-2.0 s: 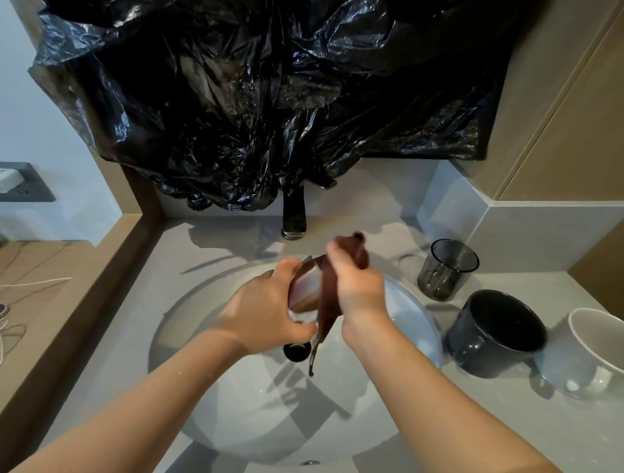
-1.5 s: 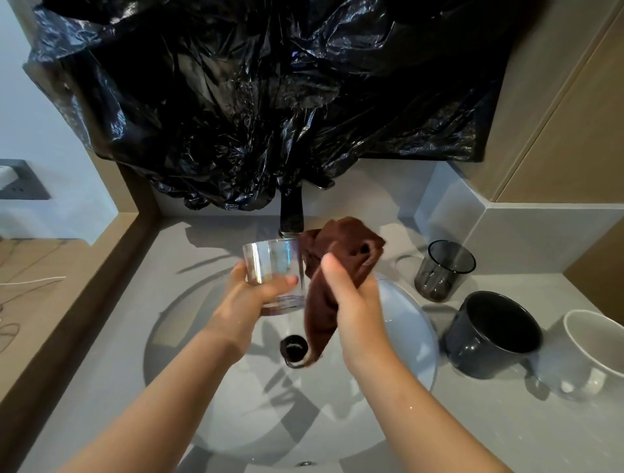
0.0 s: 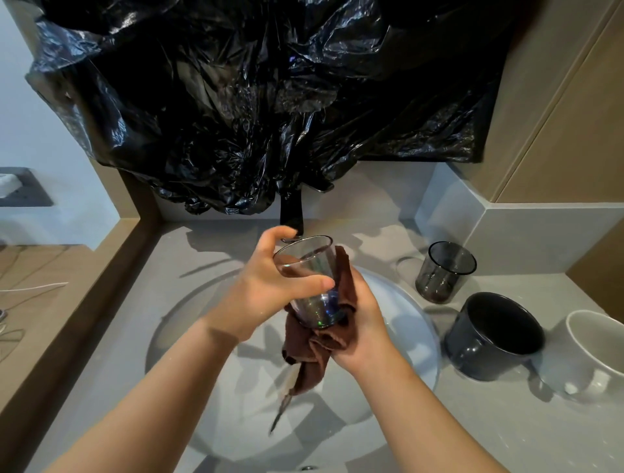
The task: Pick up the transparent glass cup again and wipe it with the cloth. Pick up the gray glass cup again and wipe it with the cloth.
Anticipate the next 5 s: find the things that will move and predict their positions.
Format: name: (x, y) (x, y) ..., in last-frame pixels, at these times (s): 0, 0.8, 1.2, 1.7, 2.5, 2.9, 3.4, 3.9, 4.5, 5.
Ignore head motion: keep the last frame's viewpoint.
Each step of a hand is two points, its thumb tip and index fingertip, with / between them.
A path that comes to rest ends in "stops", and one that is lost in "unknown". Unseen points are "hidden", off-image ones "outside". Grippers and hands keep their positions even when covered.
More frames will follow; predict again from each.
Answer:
transparent glass cup: (311, 282) (318, 275) (314, 293) (305, 320) (584, 273) (549, 267) (509, 292) (510, 285) stops
gray glass cup: (445, 272) (445, 272) (445, 272) (445, 272) (445, 272) (445, 272) (445, 272) (446, 270) (447, 268) (395, 263)
brown cloth: (317, 334) (317, 320) (326, 317) (353, 332) outside outside (614, 294) (615, 286) (561, 292) (506, 268)
left hand: (329, 282)/(304, 231) (327, 256)/(301, 243) (334, 308)/(307, 261) (329, 323)/(297, 278) (622, 280)/(566, 219) (572, 275)/(545, 227) (529, 301)/(513, 261) (517, 258)/(509, 232) (463, 278)/(439, 241) (411, 258)/(382, 220)
right hand: (335, 255)/(297, 262) (337, 261)/(314, 262) (336, 270)/(310, 280) (368, 286)/(348, 291) outside outside outside/(618, 272) outside/(620, 267) (571, 256)/(551, 256) (518, 230)/(501, 233)

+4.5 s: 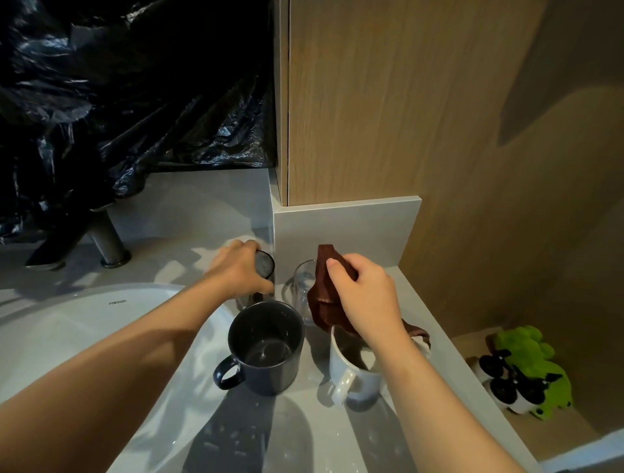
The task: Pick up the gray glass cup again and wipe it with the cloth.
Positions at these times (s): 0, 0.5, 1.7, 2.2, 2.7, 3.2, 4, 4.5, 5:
gray glass cup: (255, 278) (138, 284) (12, 431) (39, 420) (34, 425) (18, 419) (22, 419) (42, 424) (34, 417)
brown cloth: (330, 292) (212, 280) (97, 423) (61, 440) (27, 413) (40, 430) (42, 427) (79, 433) (49, 456)
left hand: (276, 286)/(260, 249) (163, 276)/(143, 237) (15, 378)/(56, 412) (41, 378)/(78, 386) (39, 370)/(82, 382) (37, 371)/(53, 382) (42, 370)/(65, 382) (42, 377)/(74, 385) (36, 372)/(71, 382)
right hand: (329, 255)/(327, 256) (215, 238)/(208, 242) (124, 369)/(104, 373) (73, 368)/(68, 364) (32, 392)/(6, 389) (39, 368)/(63, 357) (54, 382)/(73, 354) (91, 362)/(61, 378) (80, 368)/(40, 390)

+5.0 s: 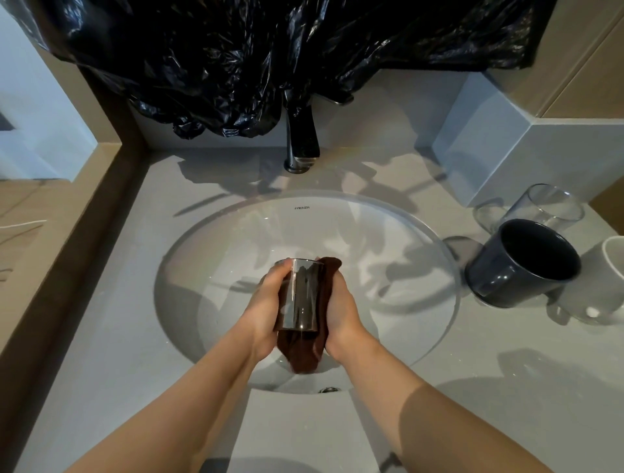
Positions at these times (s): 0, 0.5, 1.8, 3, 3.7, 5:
gray glass cup: (300, 295) (295, 294) (282, 307) (290, 305) stops
brown cloth: (312, 327) (314, 316) (301, 319) (312, 322) stops
left hand: (291, 259)/(306, 271) (285, 251)/(305, 270) (281, 261)/(290, 282) (282, 260)/(298, 281) (279, 258)/(308, 283) (297, 264)/(301, 278)
right hand: (320, 261)/(289, 275) (316, 262)/(301, 258) (307, 272)/(299, 259) (316, 272)/(304, 263) (307, 273)/(304, 258) (315, 271)/(303, 263)

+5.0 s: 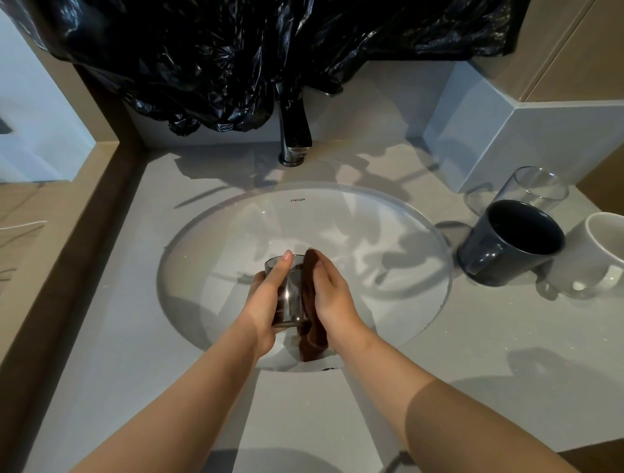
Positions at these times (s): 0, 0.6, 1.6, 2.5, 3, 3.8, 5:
gray glass cup: (290, 291) (296, 289) (280, 291) (268, 290) (289, 283) (300, 287) (285, 289)
brown cloth: (311, 308) (318, 312) (294, 274) (297, 311) (308, 320) (309, 317) (302, 289)
left hand: (294, 250)/(299, 266) (285, 254)/(299, 268) (276, 249)/(276, 255) (268, 249)/(285, 265) (297, 260)/(271, 252) (289, 251)/(296, 263) (285, 262)/(283, 265)
right hand: (312, 258)/(300, 252) (324, 261)/(307, 259) (287, 272)/(286, 241) (282, 279)/(276, 258) (308, 261)/(288, 272) (323, 250)/(296, 263) (304, 268)/(293, 262)

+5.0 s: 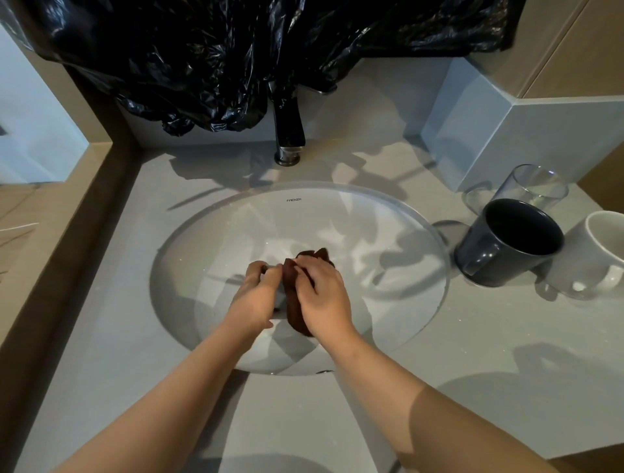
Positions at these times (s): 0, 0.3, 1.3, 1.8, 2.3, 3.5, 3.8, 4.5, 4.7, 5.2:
gray glass cup: (280, 291) (285, 306) (267, 306) (297, 275) (283, 288) (296, 283) (300, 275) (304, 251) (303, 251) (303, 257)
brown cloth: (297, 291) (308, 330) (310, 298) (326, 291) (316, 295) (312, 289) (325, 293) (329, 264) (319, 265) (321, 272)
left hand: (279, 263)/(278, 266) (300, 269)/(281, 247) (282, 262)/(296, 281) (290, 255)/(287, 256) (277, 259)/(280, 274) (280, 248)/(296, 285) (292, 267)/(292, 248) (292, 223)/(300, 244) (276, 221)/(299, 258) (282, 219)/(296, 245)
right hand: (299, 269)/(288, 263) (300, 281)/(288, 287) (289, 292)/(280, 270) (304, 270)/(316, 260) (321, 260)/(314, 256) (283, 310)/(280, 286) (302, 276)/(293, 264) (297, 253)/(292, 243) (283, 270)/(283, 258) (289, 261)/(289, 253)

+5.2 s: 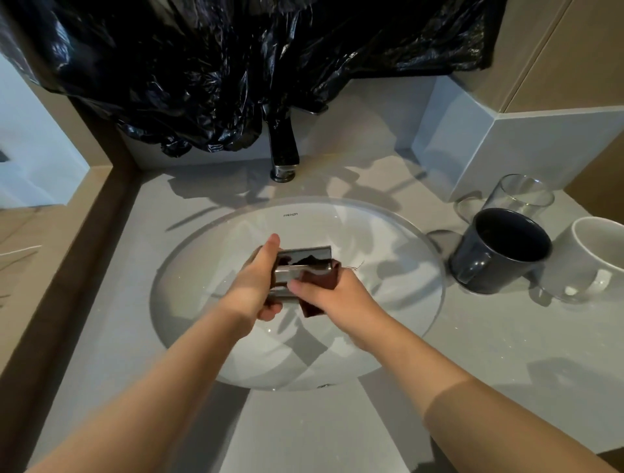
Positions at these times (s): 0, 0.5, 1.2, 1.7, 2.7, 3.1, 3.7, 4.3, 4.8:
gray glass cup: (300, 271) (302, 274) (301, 282) (304, 278) (298, 277) (297, 283) (300, 287) (283, 273) (338, 189)
brown cloth: (318, 286) (320, 284) (334, 286) (335, 285) (334, 278) (333, 281) (330, 283) (353, 247) (411, 177)
left hand: (278, 234)/(293, 259) (278, 242)/(299, 270) (301, 274)/(295, 247) (305, 281)/(303, 247) (292, 250)/(299, 268) (297, 263)/(294, 252) (316, 312)/(310, 266) (307, 301)/(278, 260) (365, 208)/(336, 165)
right hand: (286, 276)/(286, 268) (285, 279)/(288, 272) (314, 254)/(308, 264) (320, 248)/(311, 260) (321, 242)/(314, 257) (316, 247)/(312, 260) (308, 253)/(307, 268) (372, 214)/(365, 228) (426, 134)/(431, 145)

